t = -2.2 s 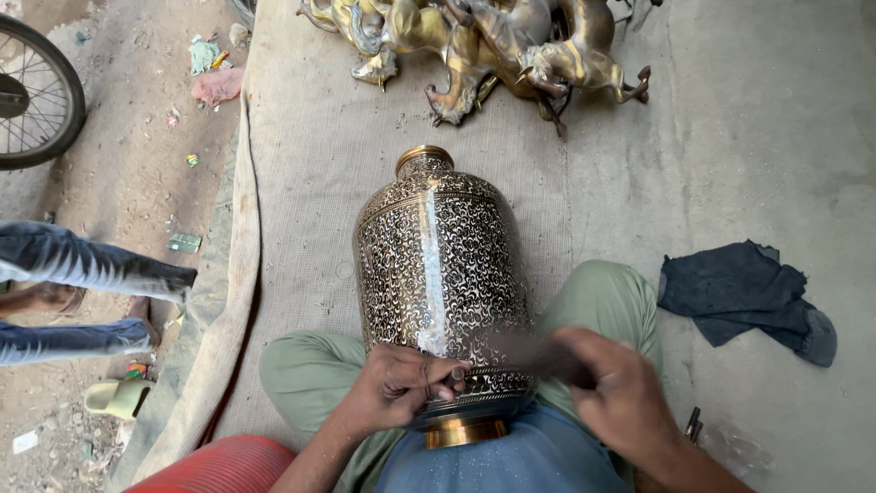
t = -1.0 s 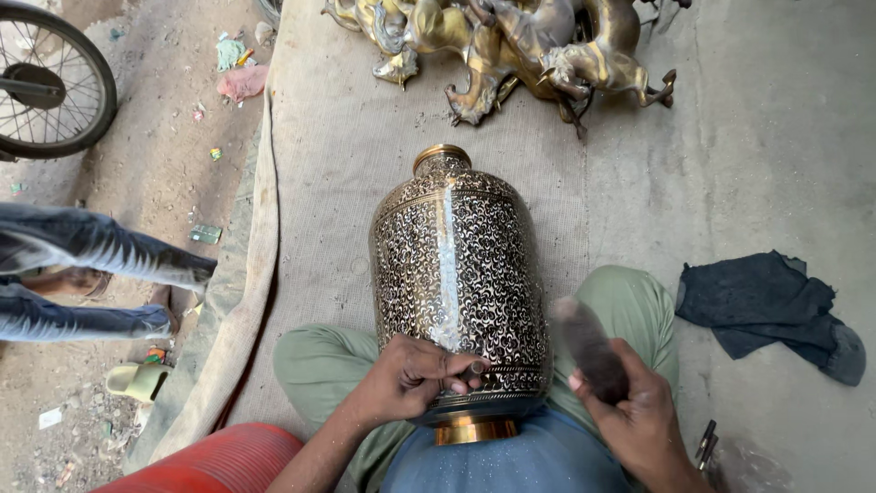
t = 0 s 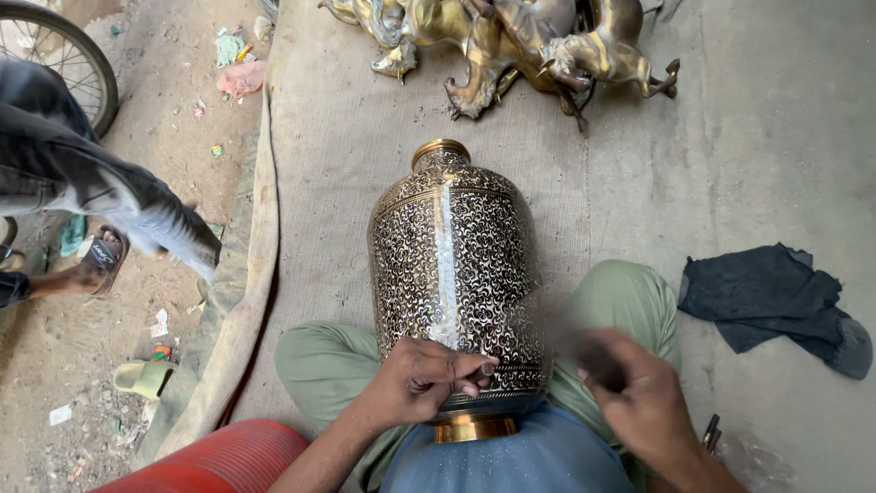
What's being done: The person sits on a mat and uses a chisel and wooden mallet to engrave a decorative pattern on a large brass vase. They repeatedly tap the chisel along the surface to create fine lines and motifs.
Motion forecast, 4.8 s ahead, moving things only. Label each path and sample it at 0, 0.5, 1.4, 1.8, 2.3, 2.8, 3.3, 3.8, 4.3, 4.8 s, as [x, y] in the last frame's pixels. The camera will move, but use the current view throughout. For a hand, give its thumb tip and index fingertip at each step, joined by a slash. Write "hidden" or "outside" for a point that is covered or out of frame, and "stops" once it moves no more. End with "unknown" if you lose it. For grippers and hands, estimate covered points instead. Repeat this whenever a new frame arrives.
dark wooden mallet stick: [591, 355] [560, 369] [624, 345] [646, 337] [600, 347] [601, 362] [564, 373] [618, 354] [590, 362] [626, 346]
small metal chisel: [486, 370] [490, 368] [496, 366] [496, 352] [501, 366] [502, 369] [490, 373] [497, 366] [501, 359] [508, 367]
left hand: [449, 377]/[485, 372] [463, 376]/[486, 374] [452, 375]/[488, 369] [462, 368]/[498, 345] [457, 376]/[494, 372] [453, 378]/[496, 369] [453, 375]/[492, 373] [451, 372]/[500, 358] [459, 375]/[508, 350] [466, 371]/[514, 356]
right hand: [586, 375]/[587, 332] [599, 394]/[581, 358] [588, 385]/[595, 349] [598, 371]/[602, 331] [596, 377]/[599, 333] [592, 384]/[601, 346] [600, 398]/[586, 357] [586, 383]/[594, 349] [591, 375]/[596, 341] [591, 379]/[595, 349]

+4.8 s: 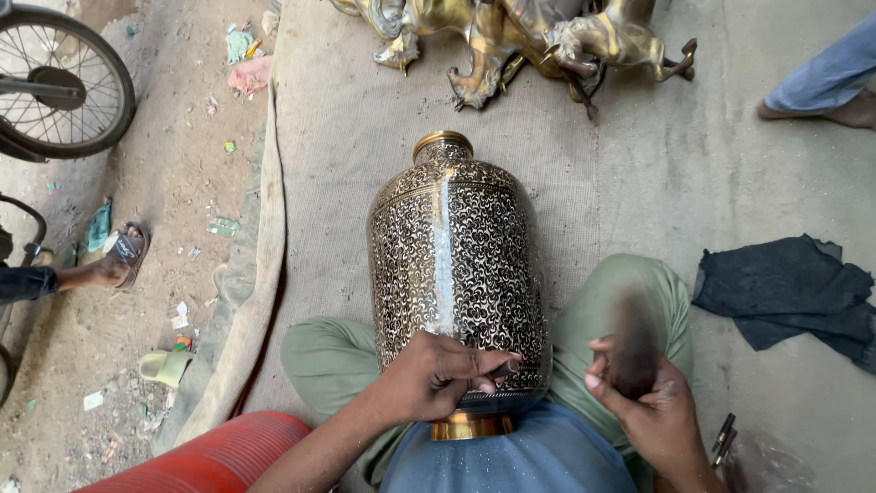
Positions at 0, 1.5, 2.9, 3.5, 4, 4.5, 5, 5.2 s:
dark wooden mallet stick: [634, 345] [595, 374] [620, 354] [643, 354] [564, 377] [575, 358] [593, 350] [563, 376]
right hand: [596, 378]/[601, 348] [591, 397]/[602, 363] [589, 387]/[595, 347] [595, 393]/[608, 356] [611, 406]/[594, 356] [604, 401]/[606, 353] [604, 388]/[620, 334] [596, 401]/[583, 360]

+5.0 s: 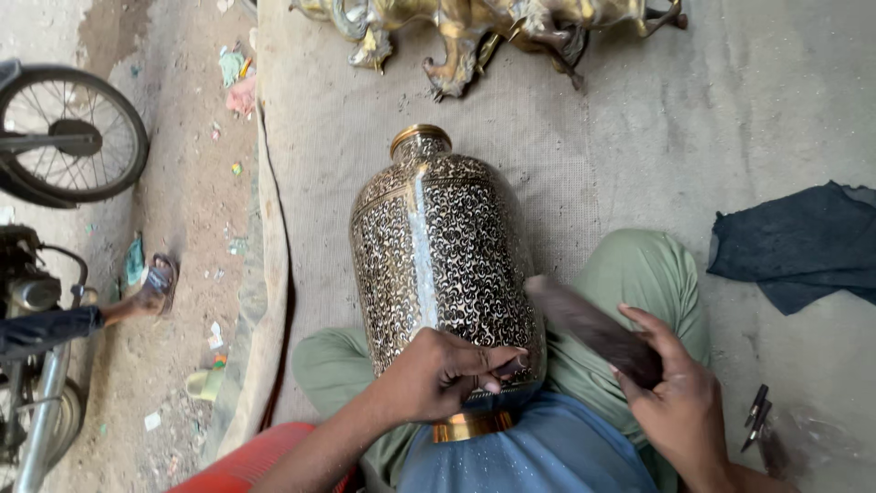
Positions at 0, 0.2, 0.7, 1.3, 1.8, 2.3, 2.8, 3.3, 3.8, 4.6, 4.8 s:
dark wooden mallet stick: [602, 334] [572, 366] [615, 365] [609, 376] [596, 380] [571, 377] [592, 350] [568, 314] [546, 316] [530, 295] [545, 283]
small metal chisel: [516, 364] [498, 375] [509, 369] [510, 371] [511, 370] [507, 367] [513, 363] [388, 309] [329, 308] [466, 377] [462, 384]
left hand: [469, 378]/[518, 353] [467, 377]/[515, 356] [460, 379]/[511, 360] [461, 381]/[506, 371] [458, 384]/[499, 376] [460, 377]/[509, 362] [461, 379]/[507, 367] [401, 320]/[388, 288] [344, 306]/[319, 283] [461, 395]/[454, 359] [463, 395]/[454, 368]
right hand: [617, 373]/[629, 315] [609, 387]/[589, 348] [591, 388]/[594, 360] [586, 392]/[594, 368] [580, 396]/[592, 367] [590, 407]/[588, 366] [596, 382]/[609, 343] [542, 367]/[559, 326] [520, 382]/[535, 338] [594, 292]/[552, 271] [542, 318]/[519, 277]

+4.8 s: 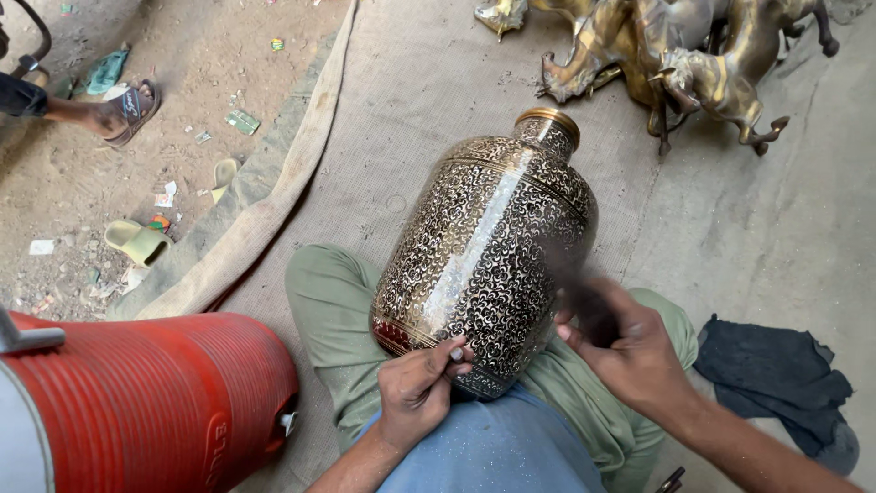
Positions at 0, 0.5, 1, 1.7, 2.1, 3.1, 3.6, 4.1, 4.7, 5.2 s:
dark wooden mallet stick: [586, 301] [591, 273] [534, 326] [536, 330] [540, 337] [586, 285] [541, 294] [579, 251] [558, 286] [602, 234]
small metal chisel: [456, 355] [449, 355] hidden hidden hidden [471, 347] [469, 341] stops
left hand: [446, 364]/[461, 337] [444, 365]/[454, 334] [444, 364]/[464, 354] [450, 372]/[466, 358] [455, 367]/[469, 330] [461, 359]/[469, 325] [454, 361]/[467, 319] stops
right hand: [566, 330]/[565, 285] [579, 308]/[572, 268] [604, 329]/[560, 294] [615, 331]/[562, 295] [609, 328]/[580, 296] [602, 311]/[575, 272] [617, 295]/[553, 259] [582, 299]/[573, 264] [599, 305]/[566, 264] [591, 299]/[584, 254]

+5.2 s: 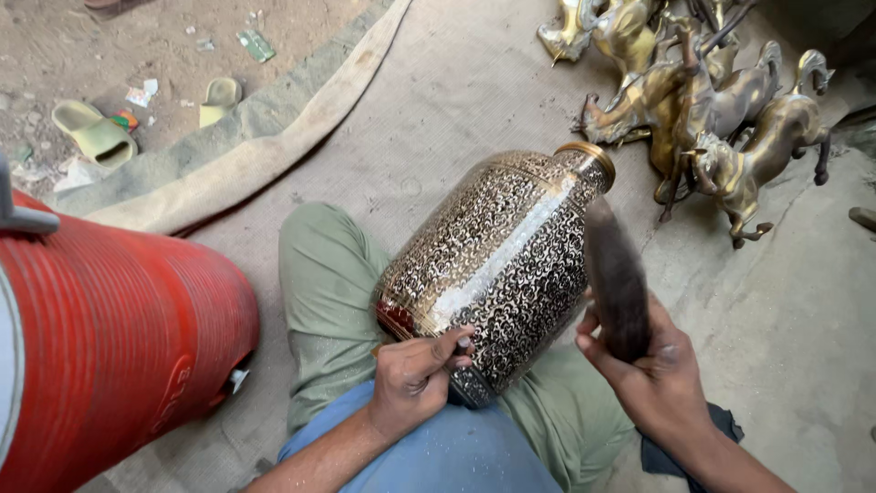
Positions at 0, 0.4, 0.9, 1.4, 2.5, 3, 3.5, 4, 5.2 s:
dark wooden mallet stick: [617, 283] [564, 326] [686, 234] [557, 295] [578, 295] [555, 311] [538, 329] [556, 315] [560, 281]
small metal chisel: [463, 344] [465, 344] [450, 333] [461, 340] [458, 336] [463, 336] [460, 344] [455, 334] [457, 326]
left hand: [439, 359]/[470, 325] [438, 359]/[472, 325] [452, 348]/[456, 313] [450, 354]/[467, 314] [439, 353]/[461, 316] [448, 350]/[467, 314] [445, 352]/[461, 315] [446, 347]/[462, 310] [438, 346]/[460, 303]
right hand: [588, 339]/[595, 297] [599, 353]/[580, 311] [599, 310]/[610, 258] [624, 320]/[601, 279] [582, 333]/[575, 277] [602, 330]/[566, 273] [616, 347]/[566, 299] [631, 338]/[585, 291] [587, 310]/[574, 269]

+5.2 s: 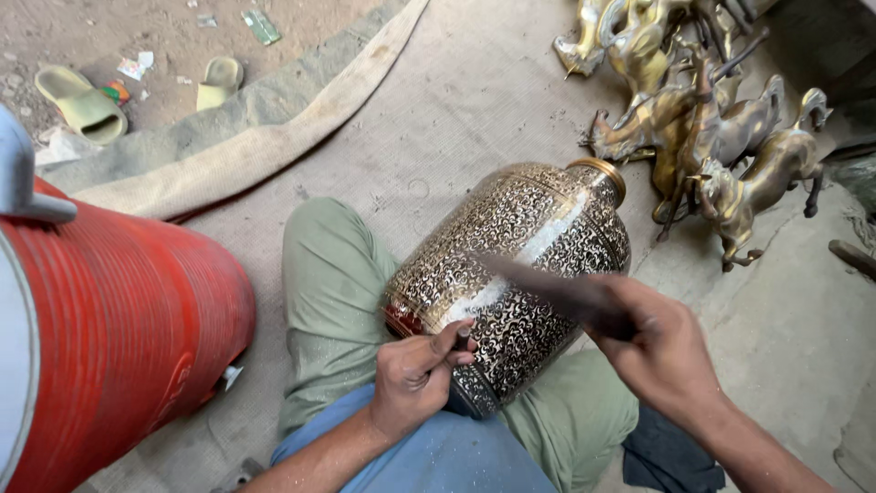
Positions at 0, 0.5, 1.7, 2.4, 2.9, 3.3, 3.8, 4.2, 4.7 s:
dark wooden mallet stick: [569, 297] [596, 263] [533, 327] [583, 275] [540, 311] [530, 307] [538, 284] [508, 301] [501, 272]
small metal chisel: [463, 336] [464, 336] [463, 347] [458, 331] [452, 329] [450, 331] [438, 328] [420, 327] [399, 317]
left hand: [441, 354]/[469, 313] [444, 352]/[470, 314] [446, 348]/[471, 313] [449, 342]/[463, 305] [441, 345]/[457, 306] [436, 341]/[454, 303] [432, 341]/[447, 309] [421, 337]/[423, 306] [405, 334]/[405, 304]
right hand: [594, 328]/[585, 286] [581, 330]/[585, 292] [603, 340]/[565, 304] [623, 307]/[618, 265] [621, 346]/[591, 312] [590, 313]/[555, 279] [573, 318]/[560, 271] [565, 325]/[534, 276] [539, 318]/[523, 272]

